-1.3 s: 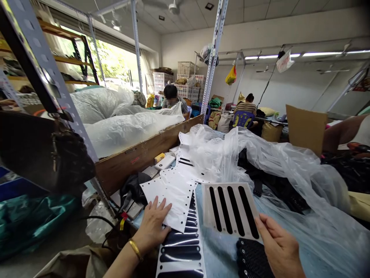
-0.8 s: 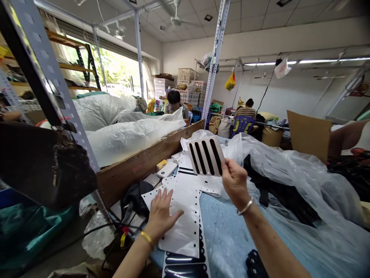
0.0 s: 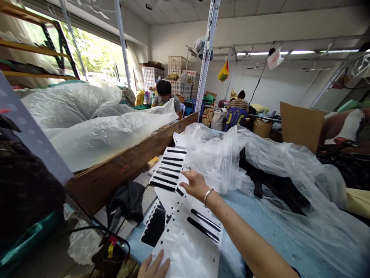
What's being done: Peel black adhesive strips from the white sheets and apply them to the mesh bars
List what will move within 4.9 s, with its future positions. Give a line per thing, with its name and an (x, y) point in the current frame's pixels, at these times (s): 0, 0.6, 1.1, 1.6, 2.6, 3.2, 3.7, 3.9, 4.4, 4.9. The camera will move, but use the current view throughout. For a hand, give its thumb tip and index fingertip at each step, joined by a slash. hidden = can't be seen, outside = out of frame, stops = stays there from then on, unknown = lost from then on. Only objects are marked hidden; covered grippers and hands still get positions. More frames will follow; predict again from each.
long white backing sheet with two black strips: (188, 218) (194, 248) (198, 276) outside outside outside outside (186, 271) (208, 239) (208, 239)
short folded white backing sheet: hidden hidden hidden outside (192, 257) (185, 236) (187, 231) (174, 217) (203, 256) outside
right hand: (184, 180)/(183, 174) (212, 234)/(209, 231) (218, 224)/(212, 224) (228, 237)/(236, 248) outside (219, 257)/(214, 240) (217, 247)/(212, 237) (205, 220)/(199, 211) (213, 238)/(222, 203) outside

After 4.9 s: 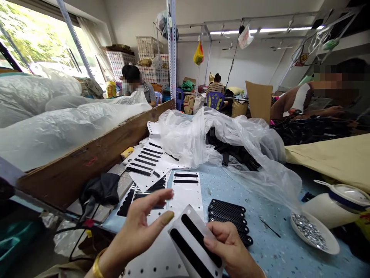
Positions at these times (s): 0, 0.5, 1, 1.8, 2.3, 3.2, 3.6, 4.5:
short folded white backing sheet: (195, 246) outside outside outside (178, 277) (215, 269) outside outside
black adhesive strip: (191, 253) outside outside (269, 247) (253, 256) (232, 245) (257, 244) (245, 243)
black adhesive strip: (201, 239) (222, 266) hidden hidden hidden hidden hidden hidden
left hand: (171, 213)/(171, 199) outside outside unknown
right hand: (205, 239)/(200, 244) (232, 262)/(222, 243) outside (270, 262)/(267, 247) (244, 255)/(240, 243) (243, 254)/(235, 243) (260, 253)/(256, 239) (251, 246)/(246, 239)

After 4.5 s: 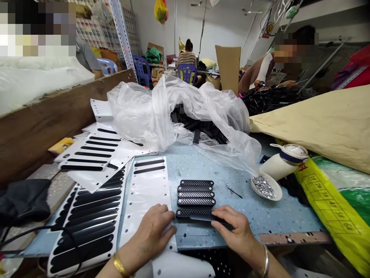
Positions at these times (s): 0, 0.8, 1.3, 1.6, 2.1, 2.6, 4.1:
black adhesive strip: (209, 219) (192, 216) stops
black mesh bar: (194, 213) (192, 219) stops
left hand: (170, 225)/(171, 227) (175, 221)/(182, 215) (176, 220)/(182, 215) (176, 220)/(182, 214) (176, 218)/(181, 215) (176, 219)/(180, 217) (177, 219)/(182, 214)
right hand: (215, 221)/(210, 215) (203, 218)/(199, 212) (201, 218)/(197, 213) (201, 218)/(196, 213) (202, 218)/(197, 213) (202, 219)/(197, 214) (202, 218)/(197, 216)

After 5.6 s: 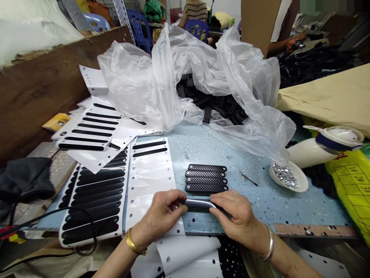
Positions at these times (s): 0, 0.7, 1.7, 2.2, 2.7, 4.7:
short folded white backing sheet: (188, 256) (188, 256) (188, 256) (188, 256) (188, 256) outside
black adhesive strip: (199, 203) (200, 202) (201, 202) (206, 200) stops
black mesh bar: (199, 206) (200, 205) (201, 205) (206, 204) (208, 200) (208, 200)
left hand: (184, 207)/(188, 205) (185, 206)/(191, 208) (187, 204)/(192, 209) (184, 205)/(190, 205) (161, 239)/(156, 244) unknown
right hand: (214, 207)/(208, 203) (212, 205)/(208, 200) (218, 207)/(211, 200) (226, 207)/(226, 196) (232, 236)/(228, 234) outside

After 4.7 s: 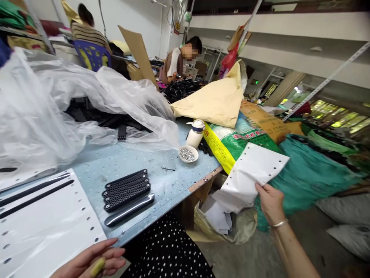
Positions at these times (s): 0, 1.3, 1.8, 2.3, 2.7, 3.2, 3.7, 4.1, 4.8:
short folded white backing sheet: (251, 176) (219, 217) (219, 215) (219, 212) (218, 213) (222, 218) (221, 215) (220, 206) (216, 204)
right hand: (254, 184)/(251, 184) (223, 203)/(225, 200) unknown

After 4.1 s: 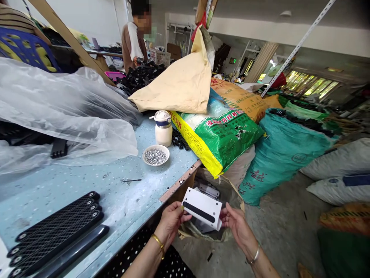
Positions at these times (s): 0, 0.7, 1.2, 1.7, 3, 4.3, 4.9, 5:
black adhesive strip: (199, 212) (194, 212) (188, 214) (156, 235) outside (71, 227) (41, 257) (39, 259)
black mesh bar: (59, 244) (59, 244) (59, 244) (59, 244) (59, 244) (46, 253) (59, 255) (56, 256)
left hand: (190, 205)/(185, 209) (203, 230)/(205, 211) (196, 214)/(199, 212) (158, 244)/(160, 229) outside outside/(7, 277) outside/(16, 275) outside
right hand: (225, 204)/(218, 216) (203, 209)/(205, 219) (193, 206)/(194, 217) (214, 192)/(216, 188) outside (84, 221)/(85, 221) (70, 239)/(60, 241) (67, 242)/(56, 244)

